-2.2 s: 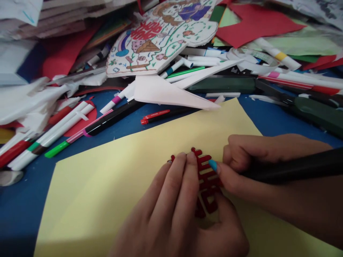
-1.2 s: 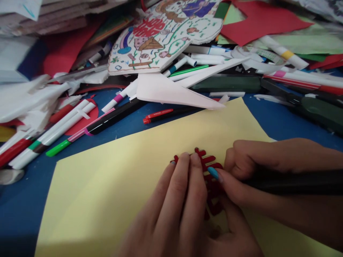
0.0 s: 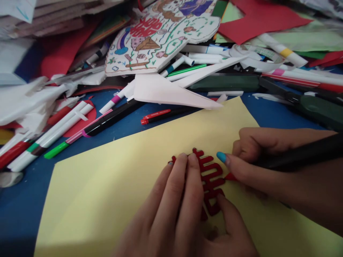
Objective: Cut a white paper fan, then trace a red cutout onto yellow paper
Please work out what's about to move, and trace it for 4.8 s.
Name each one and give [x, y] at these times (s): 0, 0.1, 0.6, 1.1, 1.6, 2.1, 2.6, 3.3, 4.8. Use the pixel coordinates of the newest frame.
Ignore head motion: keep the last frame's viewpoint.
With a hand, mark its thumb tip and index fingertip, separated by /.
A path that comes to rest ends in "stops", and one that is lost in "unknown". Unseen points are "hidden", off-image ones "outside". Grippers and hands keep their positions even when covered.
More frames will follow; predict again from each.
black and red pen: [308, 153] [309, 155] [309, 153] [294, 119] [295, 137] [299, 135] [296, 139] [297, 144] [300, 139]
left hand: [194, 197]/[201, 174] [193, 198]/[199, 174] [192, 194]/[200, 168] [197, 206]/[215, 187] [191, 199]/[207, 179] [186, 198]/[205, 180] [193, 201]/[209, 181] [196, 202]/[213, 186] [195, 206]/[214, 185]
right hand: [224, 154]/[260, 173] [227, 156]/[265, 173] [225, 156]/[263, 171] [203, 146]/[239, 153] [200, 152]/[236, 161] [215, 144]/[247, 159] [206, 151]/[242, 161] [198, 160]/[236, 164] [217, 149]/[251, 160]

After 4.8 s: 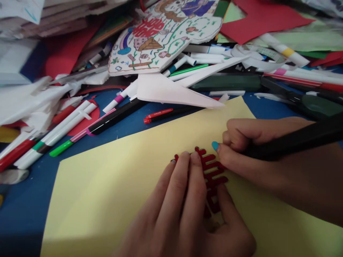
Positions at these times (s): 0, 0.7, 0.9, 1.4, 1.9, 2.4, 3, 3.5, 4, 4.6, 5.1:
black and red pen: [303, 137] [302, 148] [300, 155] [296, 166] [295, 164] [291, 164] hidden [298, 176] [299, 176] [316, 162] hidden
red double-happiness cutout: [207, 181] [208, 181] [208, 184] [208, 185] [208, 184] [208, 188] [207, 181] [208, 193] [205, 186] [205, 183] [205, 189]
left hand: [198, 204]/[217, 184] [199, 202]/[218, 184] [197, 199]/[215, 182] [206, 194]/[215, 177] [200, 196]/[213, 178] [199, 202]/[218, 185] [205, 196]/[219, 185] [209, 203]/[218, 187] [193, 195]/[206, 180] [193, 206]/[202, 186] [203, 211]/[211, 191]
right hand: [220, 148]/[254, 158] [203, 156]/[242, 168] [205, 160]/[244, 172] [205, 162]/[243, 180] [208, 163]/[246, 179] [196, 169]/[233, 180] [218, 143]/[270, 160] [200, 181]/[241, 194] [205, 169]/[240, 185] [209, 170]/[249, 183] [198, 171]/[234, 184]

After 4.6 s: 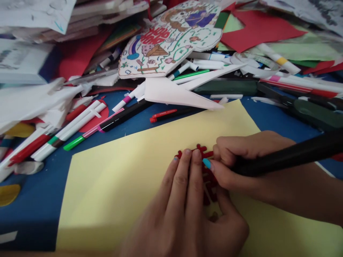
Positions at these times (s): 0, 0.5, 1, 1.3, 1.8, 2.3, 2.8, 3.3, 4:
black and red pen: [297, 153] [296, 145] [298, 145] [321, 106] outside [323, 73] [283, 90] [328, 67] [307, 70]
red double-happiness cutout: [205, 177] [206, 182] [206, 179] [204, 175] [210, 186] [193, 155] [193, 173] [206, 187] [208, 177]
left hand: [195, 197]/[203, 180] [204, 201]/[211, 184] [203, 202]/[210, 183] [213, 221]/[219, 184] [206, 187]/[215, 165] [171, 158]/[192, 144] [165, 190]/[198, 184] [192, 215]/[216, 195] [188, 210]/[211, 185]
right hand: [209, 164]/[244, 174] [200, 164]/[232, 175] [206, 162]/[240, 174] [217, 121]/[253, 143] [228, 99]/[253, 116] [220, 105]/[252, 121] [211, 112]/[232, 126] [233, 88]/[252, 102] [215, 105]/[238, 118]

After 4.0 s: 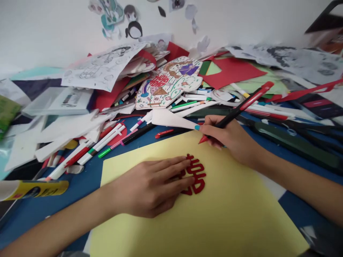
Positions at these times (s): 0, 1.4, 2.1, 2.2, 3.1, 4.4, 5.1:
black and red pen: [236, 113] [241, 127] [239, 129] [239, 129] [240, 145] [236, 148] [232, 141]
left hand: [178, 195]/[194, 180] [179, 192]/[193, 179] [178, 193]/[194, 182] [177, 193]/[193, 182] [176, 197]/[194, 186] [176, 198]/[195, 190] [171, 193]/[190, 187]
right hand: [195, 128]/[208, 137] [191, 150]/[207, 155] [190, 152]/[206, 157] [191, 152]/[207, 157] [192, 168]/[208, 169] [189, 167]/[205, 173] [190, 166]/[203, 173]

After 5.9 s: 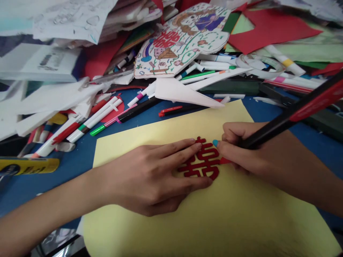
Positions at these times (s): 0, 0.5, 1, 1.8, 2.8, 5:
black and red pen: [284, 119] [283, 130] [285, 132] [286, 135] [284, 166] hidden
right hand: [220, 145]/[247, 152] [211, 146]/[236, 155] [218, 147]/[243, 153] [219, 154]/[249, 160] [206, 167]/[233, 175] unknown

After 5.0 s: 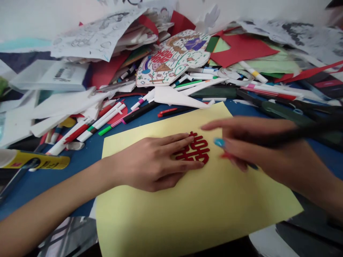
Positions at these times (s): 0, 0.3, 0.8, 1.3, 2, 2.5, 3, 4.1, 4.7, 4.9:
black and red pen: hidden [266, 118] [259, 126] [259, 125] [267, 122] [262, 127] [265, 120] [258, 115] [256, 121] [256, 118]

